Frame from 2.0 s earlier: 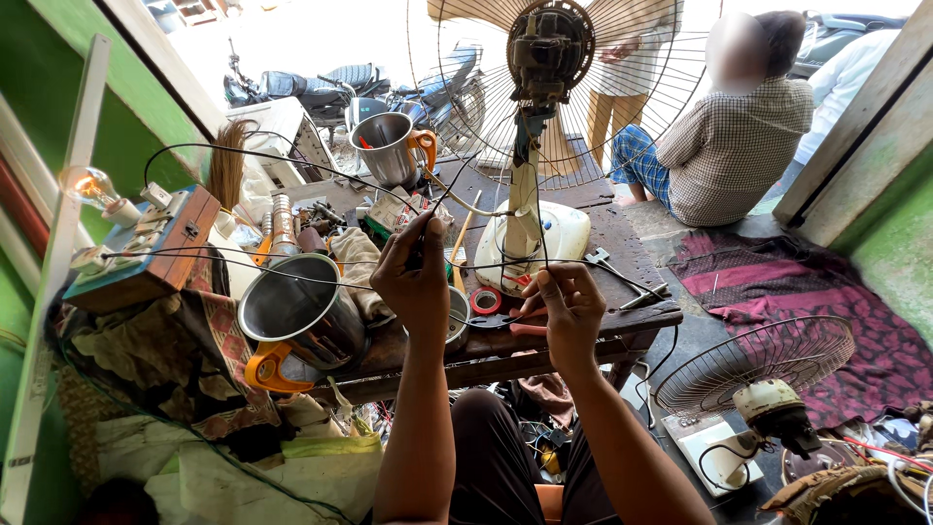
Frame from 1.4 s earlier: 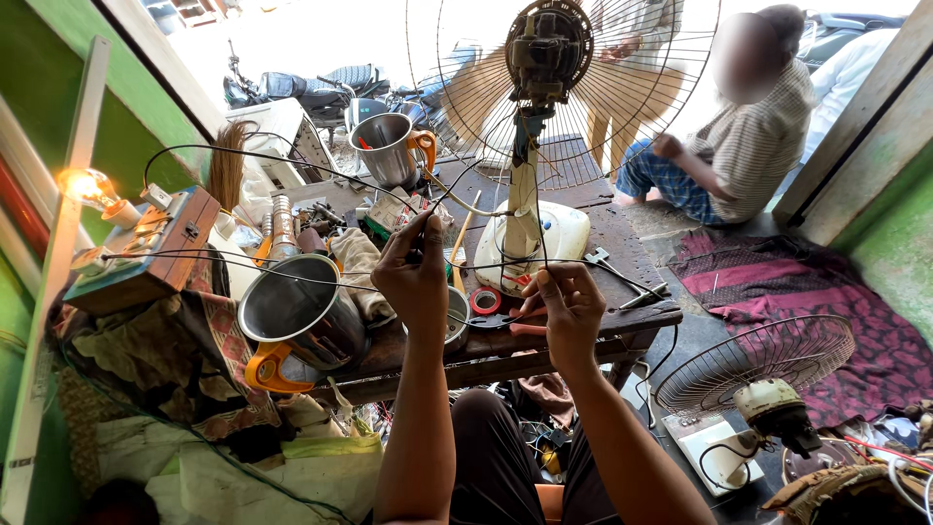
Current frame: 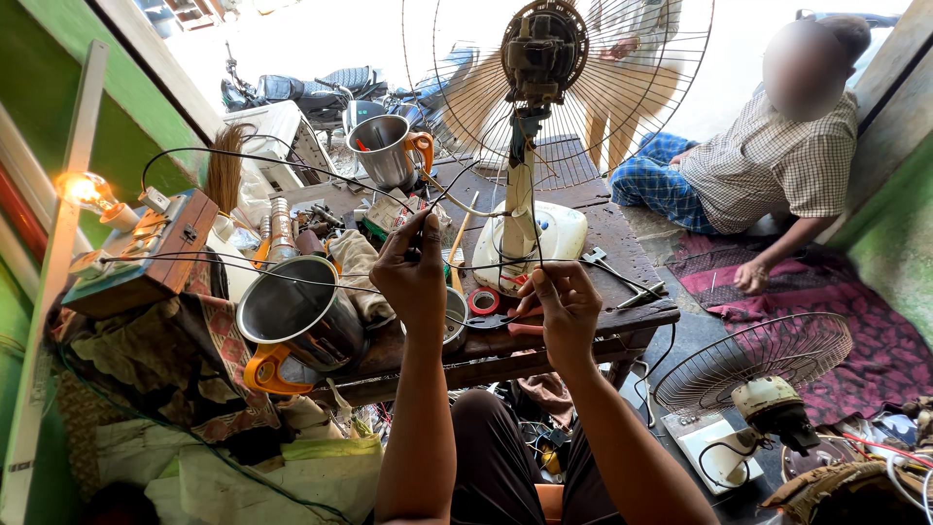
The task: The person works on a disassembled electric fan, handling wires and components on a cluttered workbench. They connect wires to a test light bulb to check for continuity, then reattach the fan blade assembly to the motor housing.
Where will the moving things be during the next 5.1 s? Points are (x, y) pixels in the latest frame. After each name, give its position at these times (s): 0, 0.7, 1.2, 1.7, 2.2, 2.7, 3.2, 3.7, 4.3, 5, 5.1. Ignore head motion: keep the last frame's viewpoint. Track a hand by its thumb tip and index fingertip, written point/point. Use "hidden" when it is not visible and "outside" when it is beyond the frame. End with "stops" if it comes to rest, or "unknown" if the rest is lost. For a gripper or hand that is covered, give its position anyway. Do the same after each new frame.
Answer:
black test lead with white plug: (327, 284) (320, 298) (329, 304) (333, 292) stops
arched black test lead: (284, 162) (305, 168) stops
left hand: (434, 221)/(425, 212) (436, 272)/(430, 264) (443, 276)/(434, 261) (452, 235)/(444, 224) (456, 235)/(447, 226) (457, 244)/(446, 232) (458, 241)/(446, 232) stops
right hand: (539, 278)/(535, 277) (538, 293)/(539, 288) (572, 287)/(581, 262) (561, 260)/(565, 249) (563, 252)/(567, 244) (561, 249)/(564, 240) (566, 252)/(570, 243) (566, 253)/(571, 244) (578, 262)/(582, 258) stops

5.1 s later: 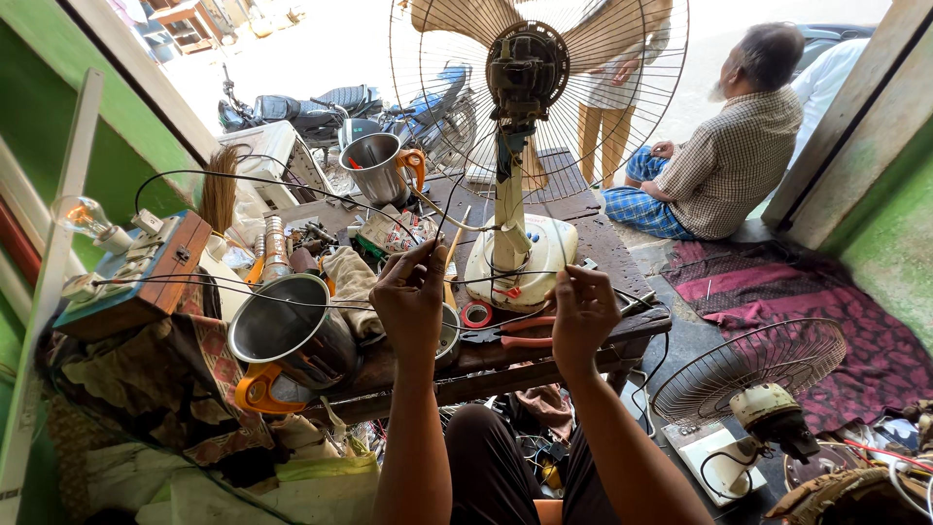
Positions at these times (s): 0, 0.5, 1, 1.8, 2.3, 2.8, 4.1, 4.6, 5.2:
black test lead with white plug: (327, 306) (325, 306) (325, 307) (318, 310) (301, 297) (293, 301) (298, 301) (313, 308) (313, 299)
arched black test lead: (294, 184) (293, 183) (292, 184) (293, 183) (300, 185) (304, 187) (313, 184) (322, 195) (315, 189)
left hand: (443, 249)/(434, 241) (442, 249)/(432, 240) (441, 248)/(432, 240) (438, 246)/(430, 237) (480, 308)/(476, 290) (477, 326)/(476, 304) (273, 354)/(266, 350) (113, 292)/(80, 279) (86, 280)/(41, 278)
right hand: (562, 275)/(567, 270) (546, 260)/(550, 254) (544, 260)/(548, 254) (544, 262)/(548, 256) (497, 306)/(502, 292) (486, 312)/(484, 299) (495, 307)/(498, 295) (505, 310)/(509, 297) (502, 310)/(505, 299)

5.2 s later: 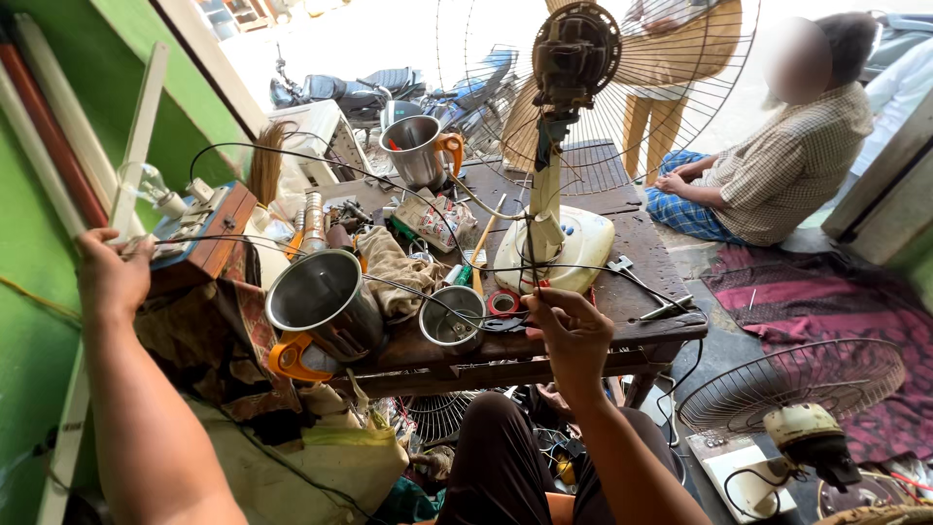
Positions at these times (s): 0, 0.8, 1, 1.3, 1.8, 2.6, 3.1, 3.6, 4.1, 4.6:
black test lead with white plug: (353, 274) (398, 188) (398, 151) (411, 220) (377, 233) stops
short thin wire piece: hidden hidden hidden hidden hidden hidden hidden (451, 399) (458, 415) (471, 426)
left hand: (145, 241)/(107, 237) (260, 206)/(189, 204) (338, 196)/(321, 186) (355, 231)/(356, 213) (447, 255)/(441, 240) (448, 349)/(413, 330) (437, 361)/(427, 339) (430, 387)/(417, 369) (432, 382)/(418, 370) (455, 396)/(473, 399)
right hand: (534, 302)/(537, 291) (573, 305)/(582, 288) (535, 307)/(537, 282) (502, 310)/(500, 287) (537, 319)/(538, 312) (497, 405)/(497, 363) (457, 423)/(469, 380) (445, 427)/(451, 404) (470, 428)/(472, 420) (489, 429)/(485, 417)

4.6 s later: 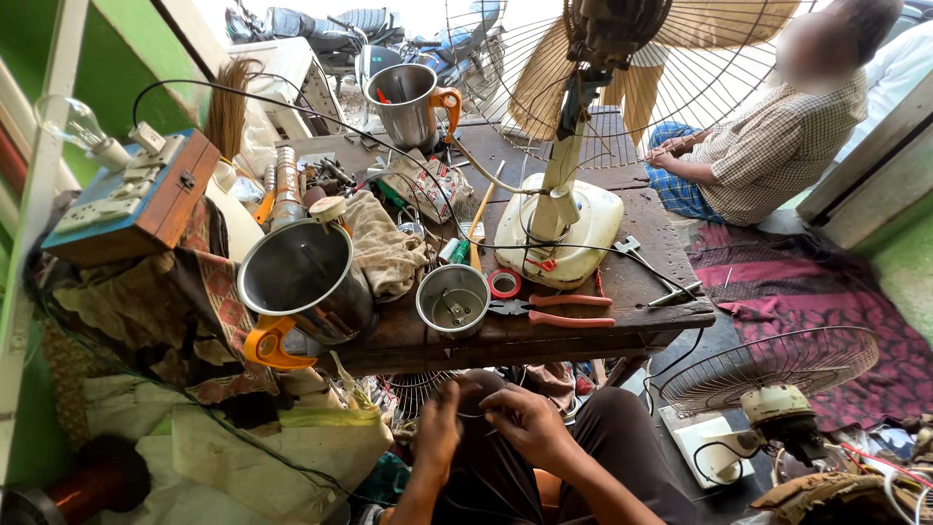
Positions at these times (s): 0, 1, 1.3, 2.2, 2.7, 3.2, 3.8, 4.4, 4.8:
black test lead with white plug: (364, 211) (393, 350) (403, 341) (431, 338) stops
short thin wire piece: (469, 414) (485, 396) (504, 384) (545, 402) (558, 402) (555, 395) (542, 380) (556, 386) (553, 399)
left hand: (450, 381)/(468, 383) (397, 359)/(423, 363) (428, 361)/(430, 381) (553, 407)/(539, 387) (549, 407)/(535, 392) (537, 394)/(523, 384) (522, 392)/(516, 378) (534, 398)/(540, 386) (547, 408)/(546, 393)
right hand: (489, 417)/(484, 404) (521, 423)/(520, 409) (567, 397)/(569, 382) (550, 413)/(546, 401) (571, 401)/(572, 391) (574, 403)/(576, 397) (573, 410)/(577, 379) (569, 402)/(568, 385) (559, 407)/(557, 389)

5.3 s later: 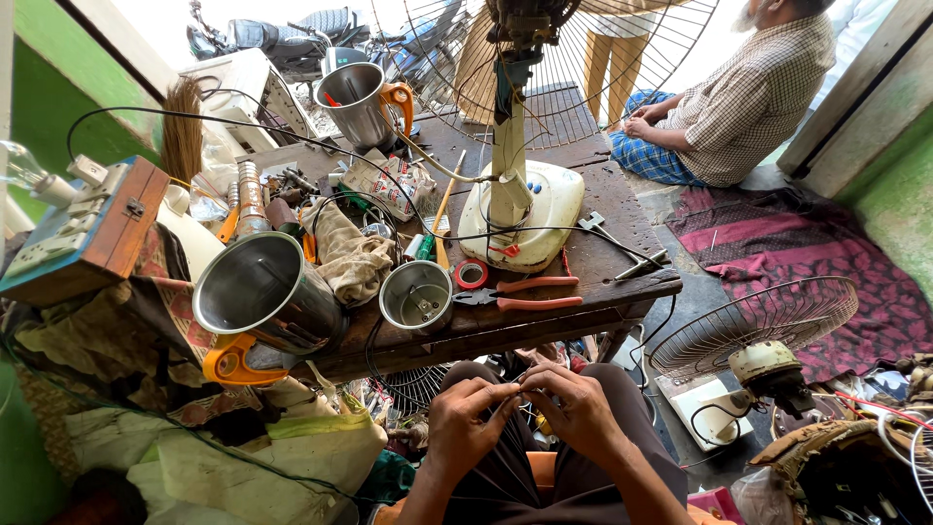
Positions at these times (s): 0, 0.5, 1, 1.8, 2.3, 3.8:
short thin wire piece: (520, 385) (517, 365) (496, 230) (513, 148) (522, 148) (516, 158)
left hand: (518, 400)/(516, 385) (513, 371)/(508, 366) (461, 231)/(458, 228) (512, 152)/(493, 136) (471, 128)/(469, 121) (467, 140)/(466, 128)
right hand: (523, 398)/(526, 387) (531, 367)/(532, 367) (534, 219)/(538, 223) (532, 150)/(543, 147) (550, 143)/(559, 146) (546, 180)/(568, 157)

